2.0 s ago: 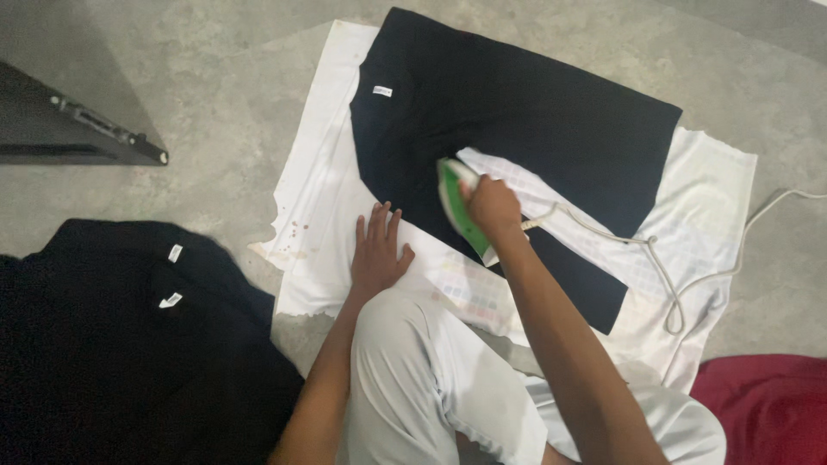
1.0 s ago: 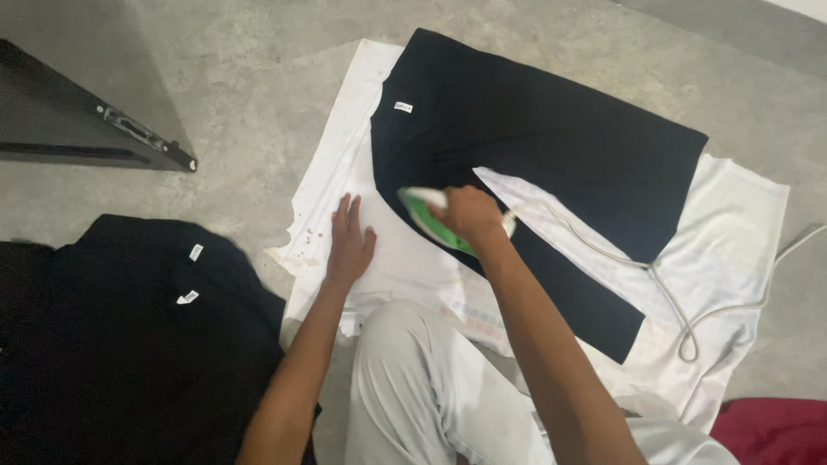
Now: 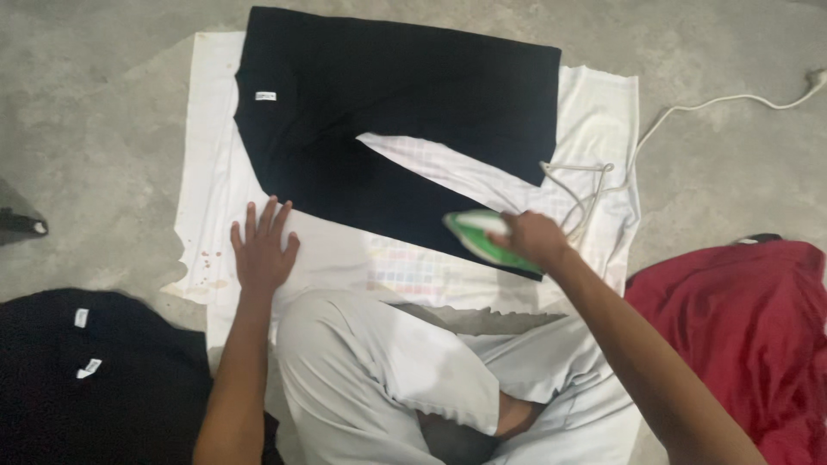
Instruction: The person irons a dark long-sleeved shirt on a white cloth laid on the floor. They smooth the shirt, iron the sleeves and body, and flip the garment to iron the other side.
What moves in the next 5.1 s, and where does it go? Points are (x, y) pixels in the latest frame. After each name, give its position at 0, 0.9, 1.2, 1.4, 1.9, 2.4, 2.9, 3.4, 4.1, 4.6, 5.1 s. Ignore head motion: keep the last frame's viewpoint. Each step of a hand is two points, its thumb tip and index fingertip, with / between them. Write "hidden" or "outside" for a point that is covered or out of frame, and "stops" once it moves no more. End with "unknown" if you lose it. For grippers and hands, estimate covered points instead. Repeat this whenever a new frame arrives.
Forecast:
green and white iron: (498, 240) (515, 256) (550, 255) (542, 271) (591, 229) (584, 240) (587, 242) (587, 236) (652, 126) (636, 116) (630, 118)
dark long-sleeved shirt: (394, 97) (394, 97) (394, 97) (394, 97) (394, 97) (395, 93) (397, 93) (395, 105) (389, 117) (391, 111) (386, 117)
left hand: (293, 236)/(290, 203) (292, 235)/(289, 202) (293, 234)/(288, 203) (299, 226)/(294, 199) (455, 246)/(464, 244) (444, 241)/(461, 235) (435, 332)/(439, 334) (390, 179)/(394, 159) (413, 202)/(418, 188) (387, 215)/(386, 199) (331, 214)/(327, 187)
right hand: (486, 233)/(503, 222) (508, 257)/(523, 244) (543, 244)/(558, 236) (533, 261)/(547, 252) (596, 212)/(616, 228) (585, 226)/(606, 242) (588, 225)/(608, 245) (594, 223)/(608, 238) (644, 152)/(647, 138) (626, 138)/(629, 128) (549, 176)/(565, 162)

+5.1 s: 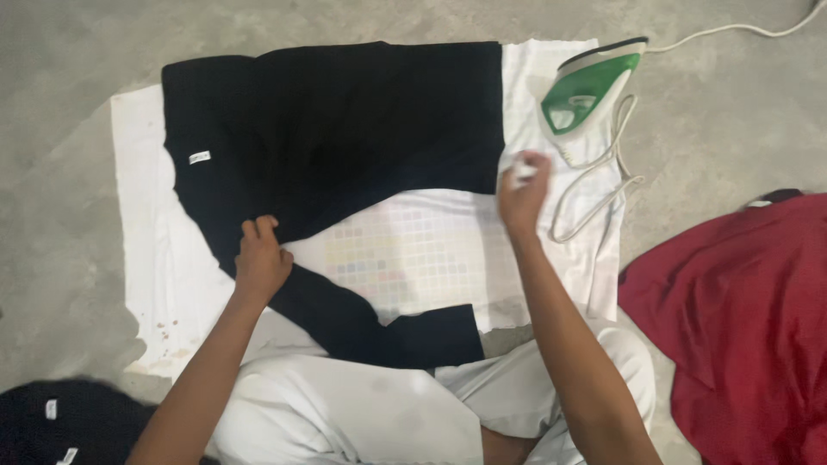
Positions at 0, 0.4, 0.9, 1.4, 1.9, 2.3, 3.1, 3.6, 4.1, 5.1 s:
green and white iron: (589, 93) (589, 93) (589, 93) (589, 93) (589, 93) (594, 89) (406, 242) (418, 237) (434, 254) (470, 229)
dark long-sleeved shirt: (329, 136) (337, 141) (353, 170) (348, 174) (344, 184) stops
left hand: (283, 255)/(273, 228) (265, 269)/(264, 243) (238, 271)/(206, 266) (209, 289)/(197, 285) (270, 323)/(232, 280) (267, 323)/(231, 282) (263, 319)/(243, 291) stops
right hand: (513, 169)/(527, 153) (515, 180)/(507, 177) (528, 228)/(548, 208) (540, 235)/(555, 218) (498, 251)/(516, 210) (579, 112)/(611, 102) (400, 235)/(407, 213) (395, 225)/(428, 216) (417, 257)/(434, 236) (459, 211)/(480, 206)

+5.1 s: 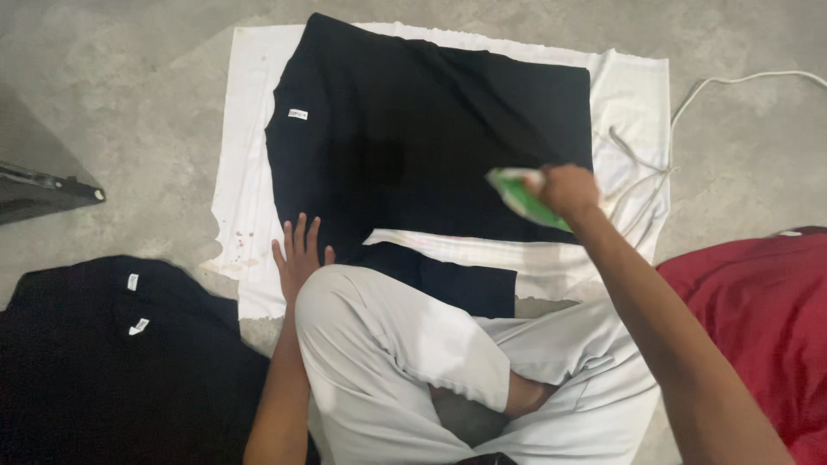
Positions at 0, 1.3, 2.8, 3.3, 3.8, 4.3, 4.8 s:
green and white iron: (536, 198) (408, 200) (333, 182) (306, 182) (536, 166) (662, 211) (486, 185)
left hand: (330, 247)/(317, 219) (332, 250)/(318, 221) (302, 201)/(258, 148) (293, 244)/(276, 215) (296, 246)/(280, 219) (320, 200)/(311, 205) (461, 265)/(451, 220)
right hand: (528, 181)/(545, 183) (406, 190)/(397, 172) (332, 177)/(319, 158) (297, 178)/(286, 158) (546, 160)/(537, 137) (667, 209)/(660, 188) (474, 180)/(495, 170)

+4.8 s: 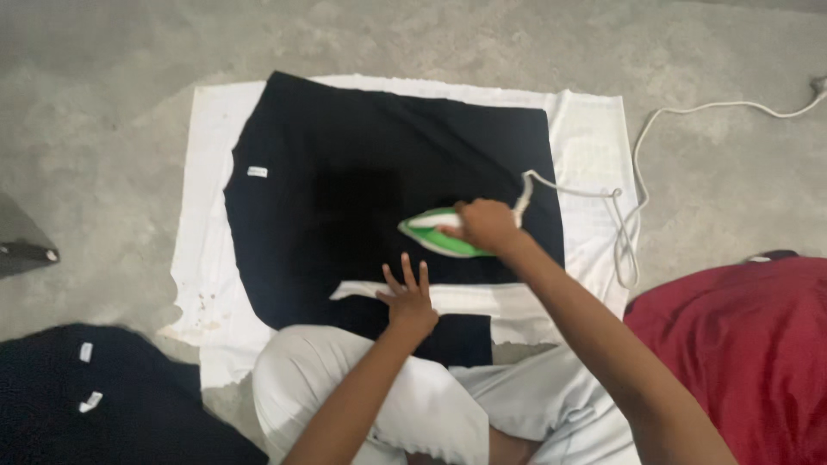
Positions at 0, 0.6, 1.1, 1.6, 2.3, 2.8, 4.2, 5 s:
green and white iron: (451, 232) (482, 210) (507, 212) (498, 194) (581, 177) (631, 193) (426, 165) (489, 187)
left hand: (433, 313)/(422, 266) (430, 315)/(418, 269) (438, 289)/(434, 276) (468, 318)/(478, 302) (507, 244)/(512, 216) (546, 224)/(560, 160) (285, 262)/(262, 233) (287, 263)/(264, 233)
right hand: (439, 228)/(461, 215) (467, 198)/(491, 194) (493, 194)/(515, 196) (483, 173)/(506, 177) (579, 145)/(604, 165) (630, 170)/(652, 188) (417, 135)/(441, 144) (479, 164)/(502, 172)

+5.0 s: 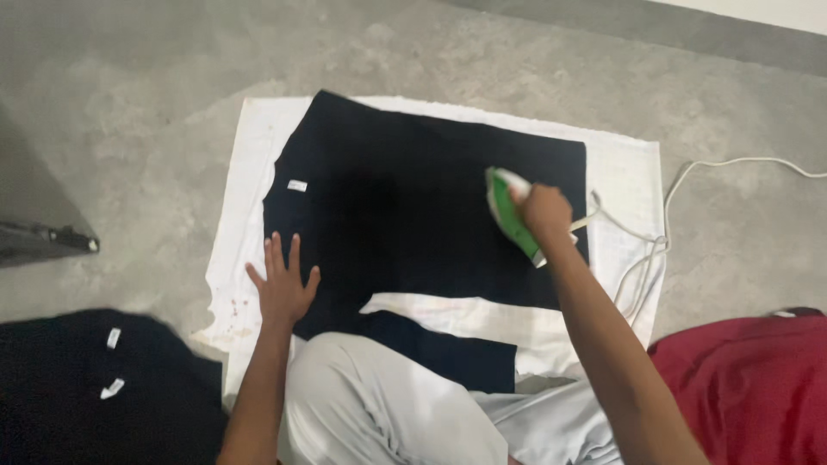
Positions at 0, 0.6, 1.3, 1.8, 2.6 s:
green and white iron: (519, 214) (526, 253) (367, 218) (312, 171) (301, 189)
left hand: (316, 269)/(297, 237) (315, 267)/(296, 236) (303, 275)/(284, 246) stops
right hand: (512, 192)/(532, 202) (515, 243)/(539, 240) (346, 199)/(376, 200) (288, 153)/(319, 154) (280, 182)/(305, 173)

